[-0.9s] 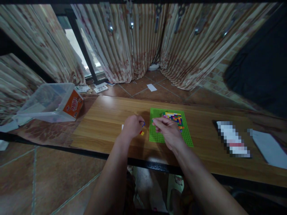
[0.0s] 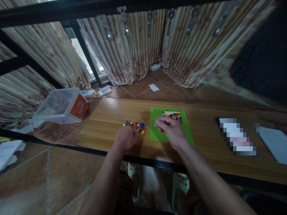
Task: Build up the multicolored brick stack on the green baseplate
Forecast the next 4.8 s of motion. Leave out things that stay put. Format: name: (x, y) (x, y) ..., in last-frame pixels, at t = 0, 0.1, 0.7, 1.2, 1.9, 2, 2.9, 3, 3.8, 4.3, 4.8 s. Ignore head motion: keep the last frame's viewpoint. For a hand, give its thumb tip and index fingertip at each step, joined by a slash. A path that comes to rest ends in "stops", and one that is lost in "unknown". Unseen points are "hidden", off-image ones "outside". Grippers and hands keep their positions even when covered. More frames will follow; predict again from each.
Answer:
small pink-purple brick: (135, 134) (137, 132) (154, 120) (157, 122) (157, 123) (157, 123) (159, 122) (160, 122) hidden hidden hidden
left hand: (134, 135)/(136, 137) (136, 133)/(138, 136) (157, 118)/(156, 118) (160, 118)/(159, 118) (160, 118)/(158, 117) (159, 118)/(158, 117) (161, 118)/(158, 118) (162, 118)/(158, 118) (165, 120)/(161, 120) (166, 121)/(160, 119) (168, 123)/(161, 119)
right hand: (155, 120)/(154, 122) (155, 120)/(155, 123) (160, 117)/(159, 119) (160, 118)/(160, 119) (160, 118)/(161, 120) (159, 118)/(160, 120) (164, 116)/(161, 117) (162, 117)/(161, 117) (161, 123)/(157, 122) (161, 124)/(158, 124) (163, 125)/(160, 125)

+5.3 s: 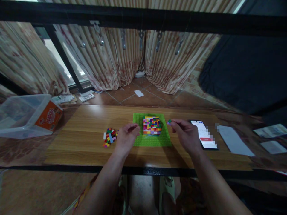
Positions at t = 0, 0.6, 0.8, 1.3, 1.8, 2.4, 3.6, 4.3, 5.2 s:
left hand: (141, 127)/(140, 127) (144, 132)/(148, 132) (144, 132)/(148, 132) (145, 133)/(149, 133) (145, 133)/(149, 132) (144, 130)/(147, 134) (148, 127)/(146, 125) stops
right hand: (171, 123)/(169, 123) (153, 129)/(150, 129) (149, 130)/(147, 130) (153, 128)/(152, 126) (151, 127)/(153, 120) (151, 127)/(152, 119) (157, 125)/(158, 122) (159, 124)/(159, 123) (154, 125)/(155, 124)

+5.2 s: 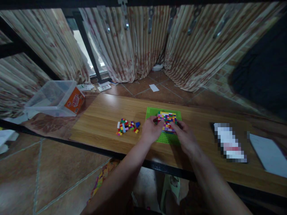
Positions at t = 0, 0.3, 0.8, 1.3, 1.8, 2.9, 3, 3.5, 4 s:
left hand: (163, 121)/(161, 119) (161, 123)/(162, 119) (161, 123)/(161, 119) (142, 120)/(145, 120) (133, 123)/(135, 125) (157, 123)/(158, 119) (157, 124)/(159, 120) (159, 124)/(157, 119) (160, 124)/(157, 120)

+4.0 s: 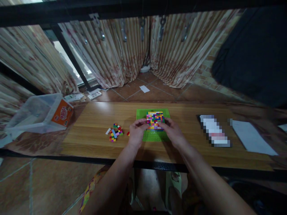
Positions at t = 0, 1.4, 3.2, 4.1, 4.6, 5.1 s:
red and yellow brick piece: (128, 134) (128, 134) (128, 134) (129, 134) (130, 134) (140, 128)
left hand: (150, 125)/(147, 122) (147, 119)/(150, 120) (163, 125)/(155, 117) (128, 129)/(132, 128) (128, 136)/(131, 135) (141, 129)/(142, 132)
right hand: (158, 122)/(160, 119) (164, 118)/(162, 122) unknown

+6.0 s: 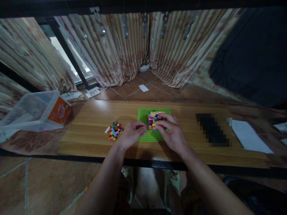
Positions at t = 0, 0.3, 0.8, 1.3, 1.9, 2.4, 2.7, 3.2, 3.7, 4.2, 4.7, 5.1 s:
left hand: (148, 128)/(148, 130) (145, 128)/(146, 132) (147, 129)/(148, 133) (150, 125)/(149, 133) (150, 124)/(150, 129) (150, 120)/(149, 127) (154, 123)/(152, 127) (153, 123)/(152, 125) (153, 123)/(152, 125) (153, 123)/(152, 126) (151, 121)/(151, 124) (149, 122)/(150, 124)
right hand: (157, 126)/(153, 126) (157, 125)/(156, 125) (153, 128)/(151, 128) (153, 126)/(152, 126) (153, 126)/(152, 128) (166, 118)/(164, 117) (164, 119)/(163, 117) stops

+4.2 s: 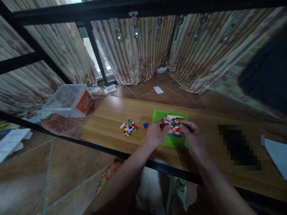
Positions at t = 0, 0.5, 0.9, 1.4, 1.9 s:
blue brick: (145, 125) (145, 125) (145, 125) (147, 126) (154, 120)
left hand: (169, 125)/(167, 128) (168, 124)/(166, 127) (165, 125)/(165, 126) (142, 128)/(146, 128) (154, 124)/(155, 121)

